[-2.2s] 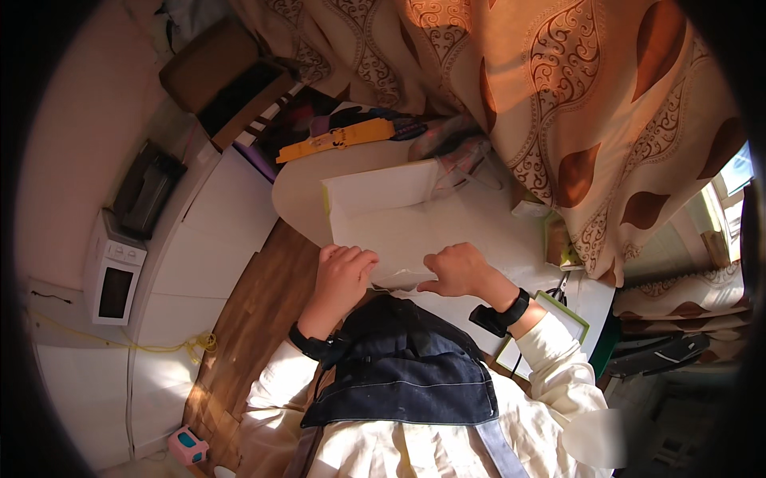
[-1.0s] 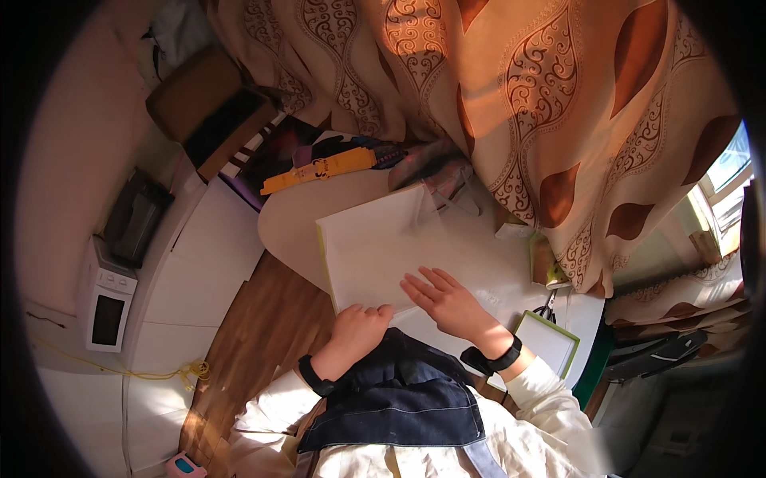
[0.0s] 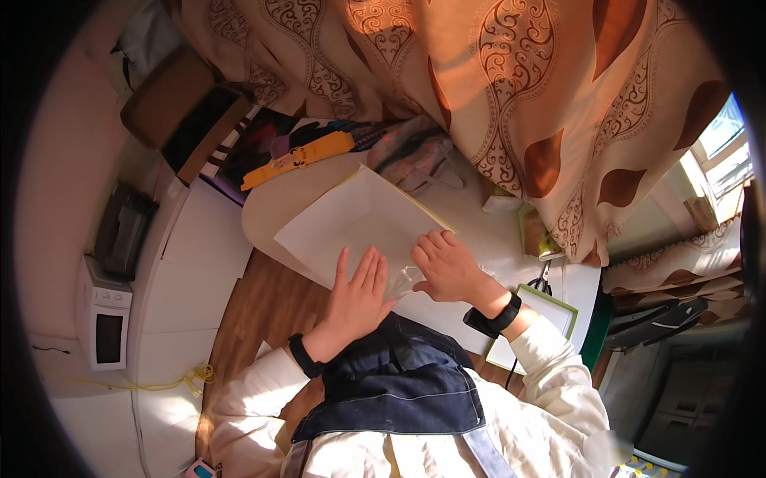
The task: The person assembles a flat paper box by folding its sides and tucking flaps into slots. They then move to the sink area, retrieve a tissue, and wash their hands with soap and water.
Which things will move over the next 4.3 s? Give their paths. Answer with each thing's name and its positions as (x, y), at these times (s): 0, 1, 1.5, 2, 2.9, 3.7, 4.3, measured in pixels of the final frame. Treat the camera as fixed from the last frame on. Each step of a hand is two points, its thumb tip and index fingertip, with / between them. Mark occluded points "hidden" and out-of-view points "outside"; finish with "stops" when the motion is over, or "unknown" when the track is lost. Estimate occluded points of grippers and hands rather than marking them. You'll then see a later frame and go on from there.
clear and white folding box with green trim: (361, 237) (354, 236) (351, 246) (347, 240) (346, 238) (345, 243) (352, 242)
left hand: (391, 303)/(381, 262) (380, 300)/(367, 291) (399, 238)/(399, 237) (420, 224)/(427, 227) (415, 232)/(422, 230) (360, 276)/(367, 268) (354, 308)/(359, 312)
right hand: (419, 285)/(420, 258) (402, 289)/(392, 258) (424, 256)/(444, 227) (412, 246)/(428, 225) (418, 247)/(420, 234) (425, 248)/(428, 225) (362, 320)/(368, 306)

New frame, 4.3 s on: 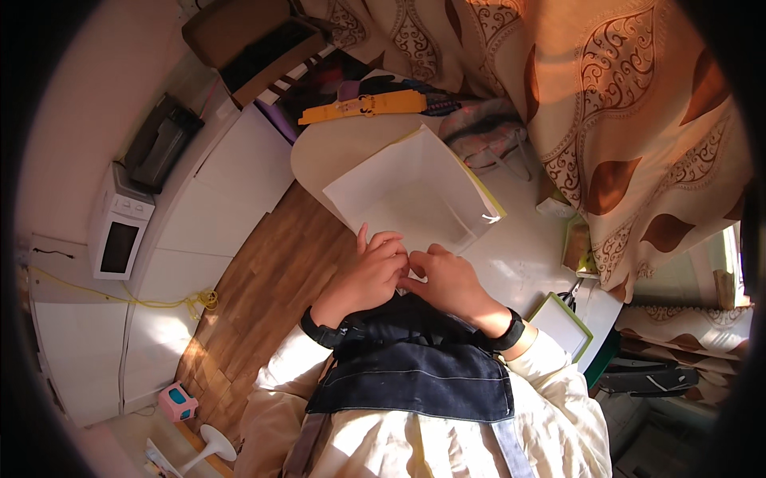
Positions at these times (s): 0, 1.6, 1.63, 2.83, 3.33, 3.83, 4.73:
clear and white folding box with green trim: (413, 201) (370, 181) (374, 180) (391, 201) (391, 196) (395, 200) (384, 213)
left hand: (396, 269)/(399, 275) (423, 195)/(421, 184) (420, 201)/(420, 190) (415, 251)/(414, 256) (414, 256)/(419, 259) (419, 255)/(421, 258) (423, 271)/(424, 273)
right hand: (403, 283)/(412, 271) (438, 292)/(430, 251) (447, 282)/(440, 244) (435, 262)/(435, 253) (430, 266)/(418, 255) (431, 264)/(437, 246) (436, 271)/(430, 203)

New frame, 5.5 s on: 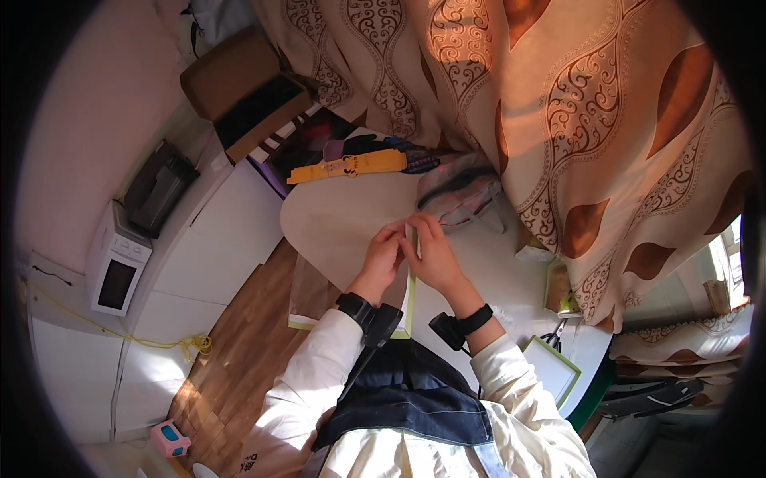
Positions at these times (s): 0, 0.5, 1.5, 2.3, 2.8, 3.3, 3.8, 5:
clear and white folding box with green trim: (353, 269) (354, 271) (357, 275) (383, 263) (368, 267) (362, 265) (405, 217) (365, 270)
left hand: (401, 231)/(406, 223) (401, 230)/(408, 224) (409, 232)/(412, 231) (342, 284)/(328, 290) (323, 313)/(320, 286) (349, 335)/(363, 326) (315, 285)/(327, 287) (286, 279)/(299, 289)
right hand: (409, 240)/(410, 221) (409, 240)/(410, 223) (408, 243)/(416, 222) (459, 284)/(460, 266) (456, 261)/(446, 257) (457, 270)/(447, 257) (466, 296)/(450, 271) (445, 217)/(437, 228)

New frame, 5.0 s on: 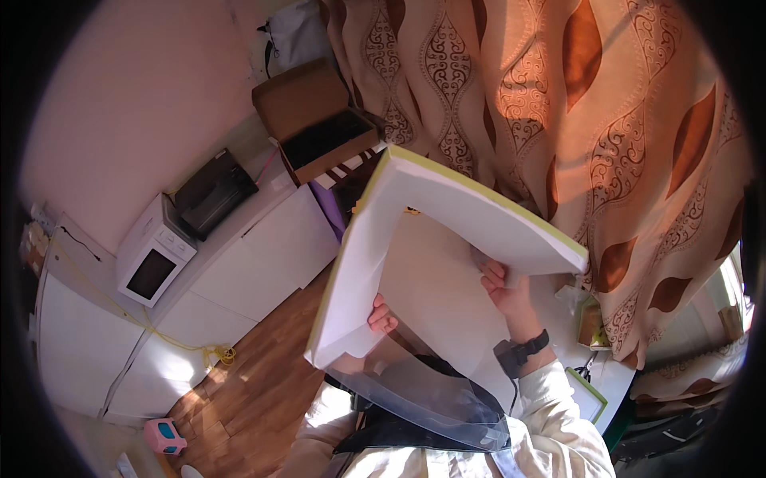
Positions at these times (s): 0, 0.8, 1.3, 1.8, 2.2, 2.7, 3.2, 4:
clear and white folding box with green trim: (437, 293) (424, 254) (417, 255) (416, 258) (421, 259) (420, 258) (423, 258) (431, 258)
left hand: (361, 294)/(374, 304) (353, 263)/(364, 255) (388, 284)/(391, 272) (388, 295)/(385, 277) (386, 300)/(389, 285) (378, 297)/(382, 283) (379, 291)/(389, 277) (398, 227)/(397, 225)
right hand: (506, 252)/(500, 261) (484, 267)/(490, 256) (397, 293)/(401, 278) (396, 310)/(399, 299) (394, 308)/(397, 298) (386, 299)/(387, 302) (388, 292)/(388, 296) (474, 270)/(493, 258)

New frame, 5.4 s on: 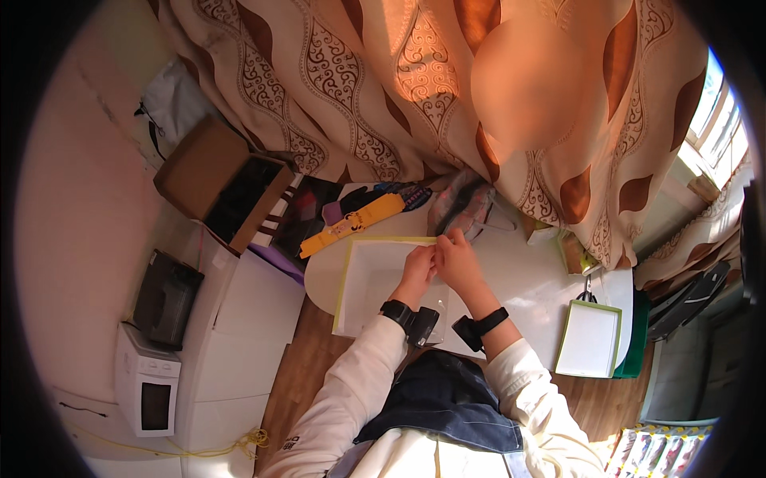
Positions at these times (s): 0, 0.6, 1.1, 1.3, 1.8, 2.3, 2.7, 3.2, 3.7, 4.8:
clear and white folding box with green trim: (389, 289) (391, 288) (405, 282) (419, 294) hidden hidden hidden hidden hidden hidden
left hand: (433, 243)/(438, 243) (427, 248)/(434, 251) (415, 246)/(425, 245) (416, 282)/(417, 270) (583, 373)/(586, 371) (642, 407)/(641, 410) (678, 393)/(677, 396) (698, 346)/(697, 348) (727, 343)/(727, 344) unknown
right hand: (439, 251)/(441, 245) (434, 264)/(439, 255) (436, 279)/(460, 250) (491, 359)/(487, 347) (587, 433)/(582, 426) outside (573, 473)/(566, 472) (673, 412)/(671, 410) (660, 422)/(655, 424) (681, 431)/(680, 430)

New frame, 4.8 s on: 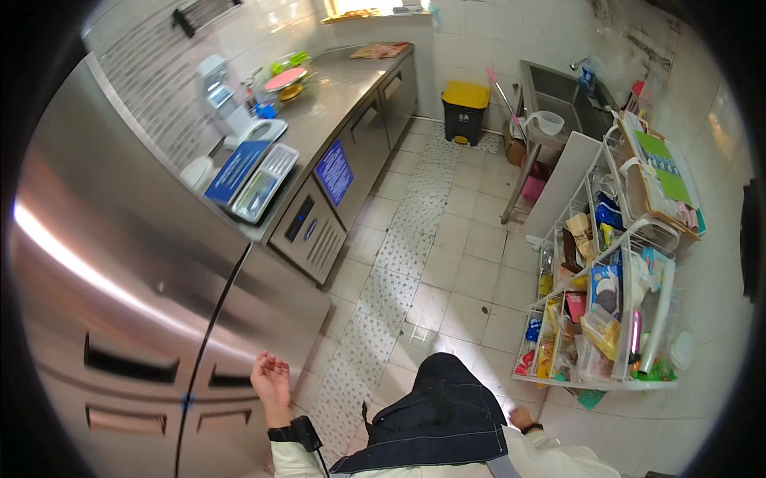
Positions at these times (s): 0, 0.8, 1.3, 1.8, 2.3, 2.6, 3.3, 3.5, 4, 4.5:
gray and white tissue box: hidden hidden (419, 3) (419, 3) (419, 2) (388, 8) (369, 65) stops
left hand: (262, 357)/(262, 351) (351, 131)/(355, 129) (396, 79)/(399, 78) (395, 62)/(398, 62) (389, 45)/(391, 46) (370, 38)/(363, 46) (371, 62)/(366, 70) (380, 63)/(370, 66) (365, 72)/(358, 74) (374, 54)/(370, 53)
right hand: (506, 414)/(506, 416) (473, 197)/(476, 203) (478, 203)/(479, 211) (445, 18)/(443, 17) (423, 2)/outside (400, 7)/(399, 2) (417, 3)/(413, 4) (421, 12)/(415, 12) (416, 7)/(413, 8) outside

